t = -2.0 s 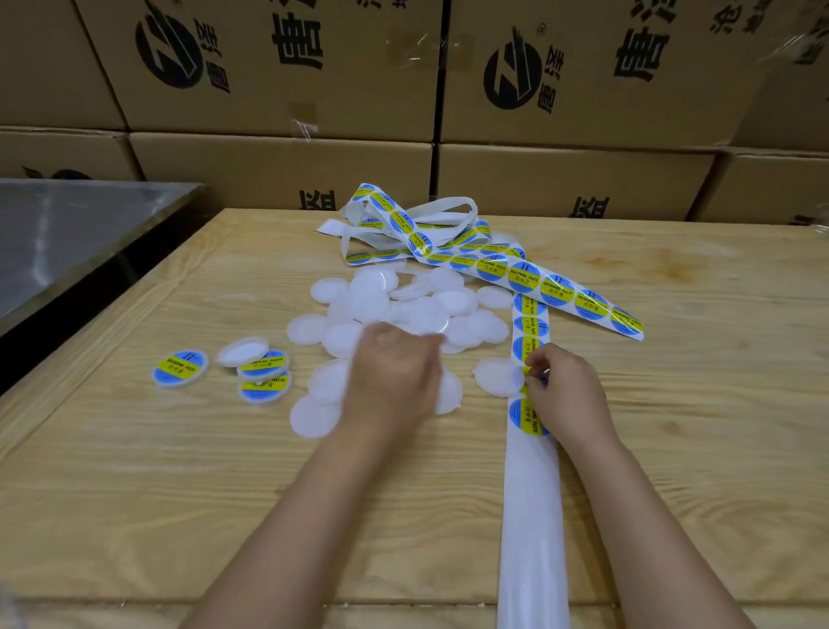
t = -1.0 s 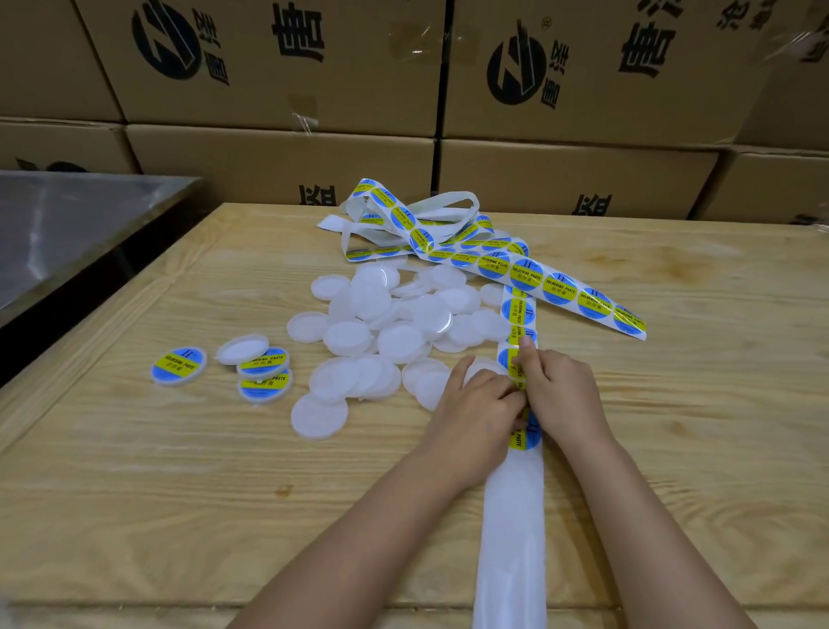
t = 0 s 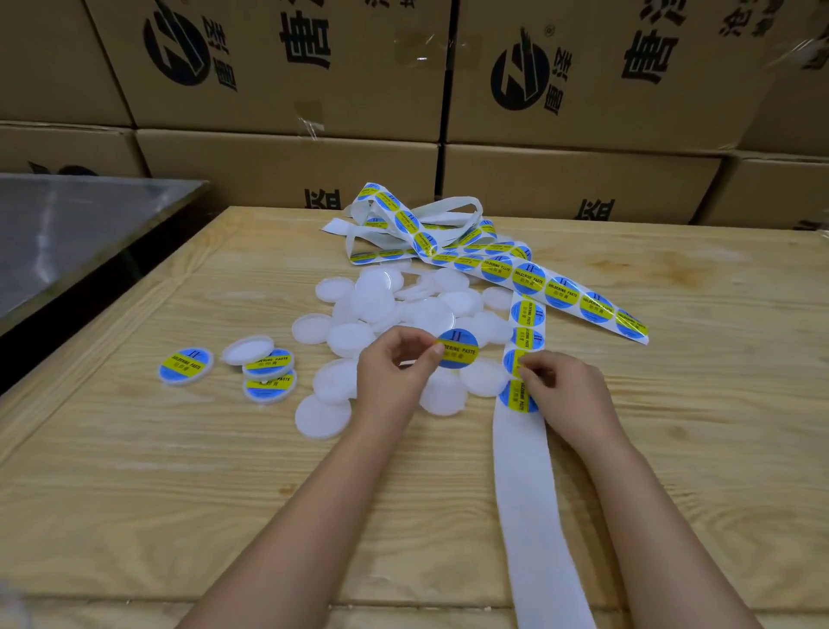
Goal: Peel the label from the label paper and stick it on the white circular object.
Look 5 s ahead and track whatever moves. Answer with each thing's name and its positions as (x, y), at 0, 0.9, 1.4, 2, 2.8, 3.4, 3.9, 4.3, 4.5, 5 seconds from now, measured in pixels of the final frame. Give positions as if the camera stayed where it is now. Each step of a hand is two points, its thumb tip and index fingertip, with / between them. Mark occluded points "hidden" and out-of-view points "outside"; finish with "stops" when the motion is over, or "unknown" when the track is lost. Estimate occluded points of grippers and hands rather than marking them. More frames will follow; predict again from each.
round blue and yellow label: (456, 348) (491, 341) (490, 307) (474, 315) (475, 358) (470, 371) (471, 371) (469, 372) stops
white plastic lid: (443, 393) (450, 398) (434, 353) (454, 369) (466, 370) (470, 373) (472, 373) (470, 374) (469, 373) (464, 372)
left hand: (437, 349)/(436, 347) (450, 403)/(457, 372) (447, 354)/(435, 330) (440, 340)/(452, 341) (445, 352)/(464, 346) (449, 351)/(469, 349) (455, 355)/(470, 352) (454, 355)/(468, 357) (452, 355)/(468, 359) (445, 357)/(459, 361)
right hand: (525, 369)/(518, 368) (499, 347)/(505, 351) (480, 349)/(495, 318) (451, 379)/(473, 327) (488, 341)/(480, 352) (481, 347)/(490, 378) (484, 347)/(488, 377) (483, 349)/(491, 379) (479, 351)/(483, 369) (471, 355)/(480, 327)

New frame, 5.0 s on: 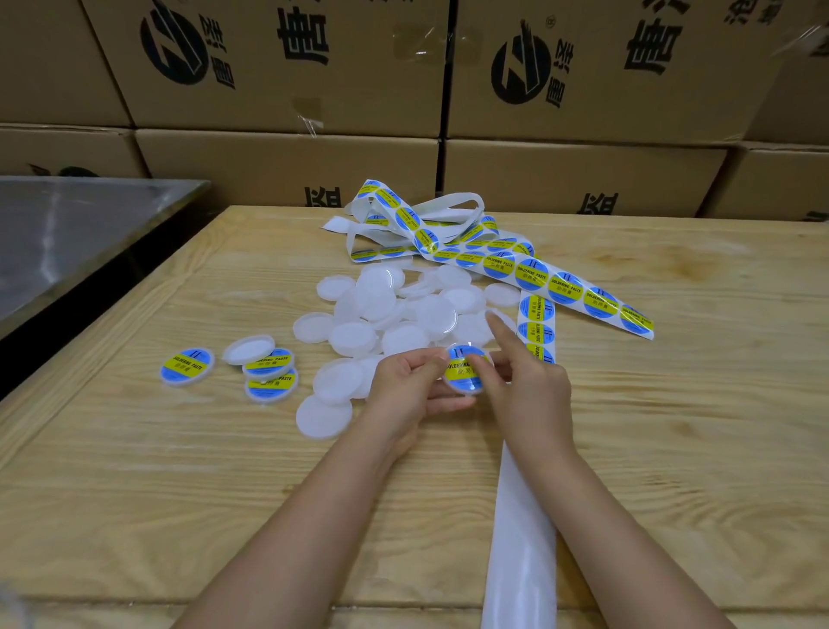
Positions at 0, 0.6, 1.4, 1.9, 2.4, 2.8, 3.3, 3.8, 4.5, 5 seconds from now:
white plastic lid: (466, 370) (475, 357) (287, 299) (256, 323) stops
round blue and yellow label: hidden (537, 395) (537, 395) (537, 395) (542, 400) (527, 390) (523, 400) (454, 347) (497, 327) (503, 301)
white plastic lid: hidden hidden (433, 385) (433, 385) (433, 385) (433, 385) (433, 385) (433, 385) (449, 380) (470, 347)
left hand: (448, 354)/(461, 358) (453, 346)/(470, 339) (281, 300)/(281, 295) (364, 314)/(358, 299) (548, 411)/(540, 381) (536, 401)/(536, 357) (503, 385)/(522, 375) (438, 353)/(444, 342) (462, 383)/(449, 385) (446, 350)/(463, 350)
right hand: (474, 352)/(482, 323) (454, 351)/(482, 331) (532, 360)/(530, 352) (536, 352)/(527, 367) (572, 326)/(526, 358) (559, 328)/(519, 364) (547, 326)/(515, 365) (529, 343)/(524, 328) (516, 336)/(516, 334) (483, 349)/(507, 313)

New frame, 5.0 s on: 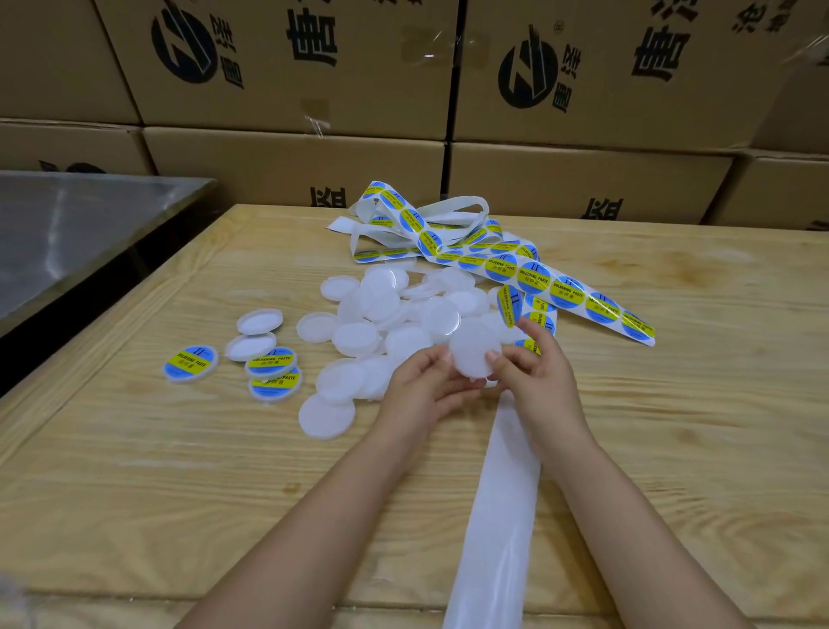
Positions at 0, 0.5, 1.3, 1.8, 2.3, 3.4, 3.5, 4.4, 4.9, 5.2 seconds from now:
round blue and yellow label: (509, 305) (485, 350) (480, 372) (482, 375) (475, 375) (469, 357) (463, 354) (443, 359) (235, 341) (221, 370)
white plastic lid: (474, 350) (470, 365) (480, 374) (482, 376) (475, 376) (469, 359) (462, 355) (442, 361) (235, 343) (221, 371)
left hand: (449, 353)/(467, 353) (443, 357)/(466, 366) (454, 364)/(470, 374) (457, 364)/(477, 377) (451, 370)/(473, 384) (441, 354)/(464, 367) (435, 350)/(460, 358) (426, 343)/(439, 340) (218, 349)/(216, 329) (300, 320)/(308, 299)
right hand: (486, 352)/(511, 317) (498, 335)/(492, 346) (489, 348)/(498, 372) (490, 351)/(498, 374) (481, 356)/(488, 370) (449, 361)/(482, 339) (450, 363)/(474, 333) (451, 372)/(480, 331) (541, 386)/(527, 357) (548, 388)/(524, 376)

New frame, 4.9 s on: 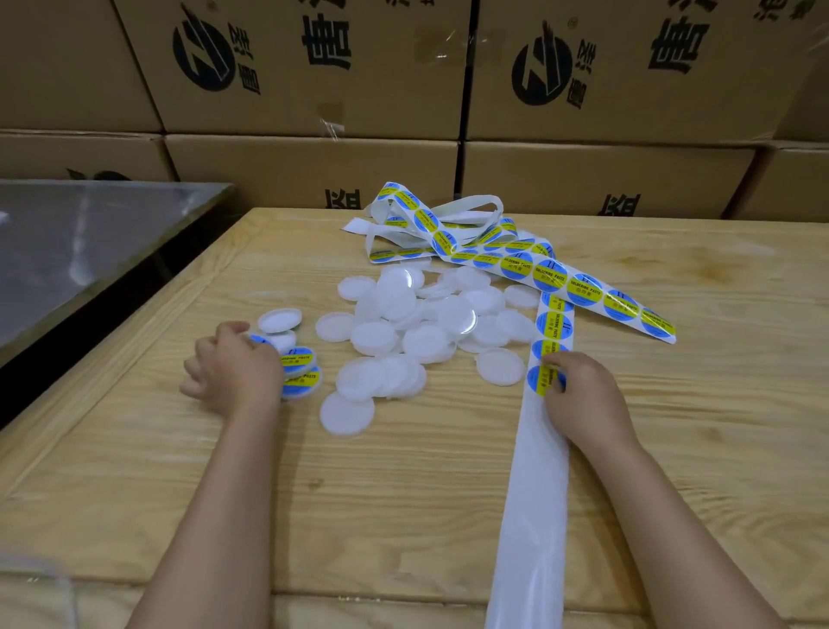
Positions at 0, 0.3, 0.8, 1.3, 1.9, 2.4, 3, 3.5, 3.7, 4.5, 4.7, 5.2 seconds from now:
long strip of label paper: (554, 320) (550, 319) (553, 332) (553, 329) (548, 329) (550, 327) (569, 341) stops
round blue and yellow label: (258, 341) (245, 370) stops
white plastic lid: (258, 342) (245, 371) stops
round blue and yellow label: (544, 380) (544, 380) (547, 434) (551, 431) (554, 431) (540, 420) (502, 360) (534, 337) (545, 332) (503, 378) stops
white plastic lid: (500, 366) (500, 366) (500, 366) (500, 366) (500, 366) (500, 366) (504, 372) (506, 377) (489, 354) (502, 385) (503, 383) (501, 378)
left hand: (241, 349)/(240, 329) (320, 319)/(328, 299) (539, 404)/(542, 394) (518, 407)/(526, 401) (558, 417)/(544, 393) (533, 405)/(524, 405) (489, 360)/(488, 358) (490, 381)/(495, 382) (469, 356)/(476, 358) (483, 356)/(494, 367) (481, 356)/(494, 367) (493, 372)/(499, 363)
right hand: (560, 385)/(545, 356) (567, 386)/(542, 375) (570, 373)/(545, 369) (560, 329)/(551, 383) (581, 327)/(543, 372) (573, 330)/(550, 378) (510, 363)/(513, 361) (549, 341)/(549, 343) (557, 338)/(558, 340) (507, 364)/(505, 371) stops

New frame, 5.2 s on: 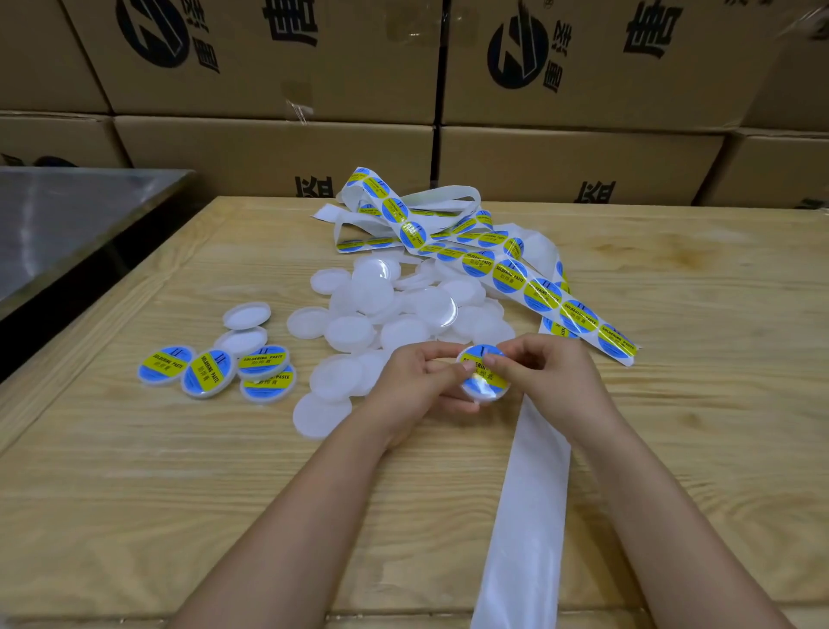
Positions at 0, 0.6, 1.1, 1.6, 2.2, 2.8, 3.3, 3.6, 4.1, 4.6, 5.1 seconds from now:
long strip of label paper: (556, 328) (556, 328) (556, 328) (556, 328) (556, 328) (529, 328) (521, 327) (520, 331) (516, 327) (524, 327) (535, 329)
round blue and yellow label: (483, 371) (477, 359) (485, 354) (470, 349) (463, 343) (224, 338) (225, 348) stops
white plastic lid: (483, 372) (477, 360) (485, 355) (470, 350) (463, 345) (224, 339) (225, 349) stops
round blue and yellow label: (536, 384) (536, 384) (536, 384) (536, 384) (536, 384) (536, 384) (536, 384) (514, 421) (512, 413) (497, 368) (477, 338)
left hand: (474, 365)/(481, 356) (466, 356)/(464, 341) (473, 357)/(474, 333) (454, 340)/(458, 330) (446, 329)/(455, 328) (195, 338)/(195, 324) (482, 364)/(490, 353) (516, 401)/(511, 388) (517, 396)/(509, 377) (477, 359)/(479, 355) (461, 348)/(459, 336)
right hand: (483, 359)/(487, 365) (480, 347)/(516, 289) (463, 337)/(482, 323) (480, 344)/(479, 318) (451, 374)/(465, 312) (528, 338)/(518, 365) (542, 325)/(515, 345) (548, 319)/(516, 341) (534, 322)/(508, 350) (531, 324)/(516, 353) (495, 339)/(493, 340)

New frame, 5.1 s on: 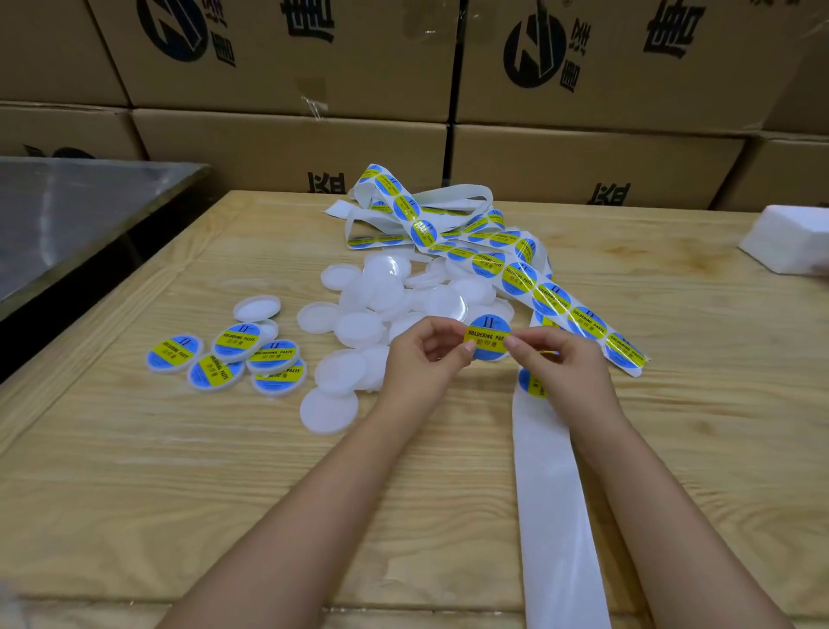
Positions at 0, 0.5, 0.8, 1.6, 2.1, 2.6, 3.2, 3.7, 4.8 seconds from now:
round blue and yellow label: (488, 337) (548, 297) (517, 277) (495, 321) (472, 348) (470, 351) (458, 346) stops
white plastic lid: (495, 338) (495, 338) (483, 334) (454, 338) (466, 351) (468, 352) (457, 347) stops
left hand: (470, 347)/(469, 335) (459, 348)/(462, 317) (456, 350)/(464, 321) (441, 336)/(462, 328) (452, 340)/(477, 340) (452, 340)/(475, 339) (444, 340)/(466, 343) (446, 336)/(468, 333) (441, 330)/(464, 330)
right hand: (504, 339)/(503, 340) (501, 347)/(524, 296) (482, 353)/(512, 286) (511, 313)/(510, 325) (485, 330)/(485, 347) (483, 331)/(484, 350) (474, 335)/(483, 345) (478, 331)/(496, 296) (484, 325)/(478, 323)

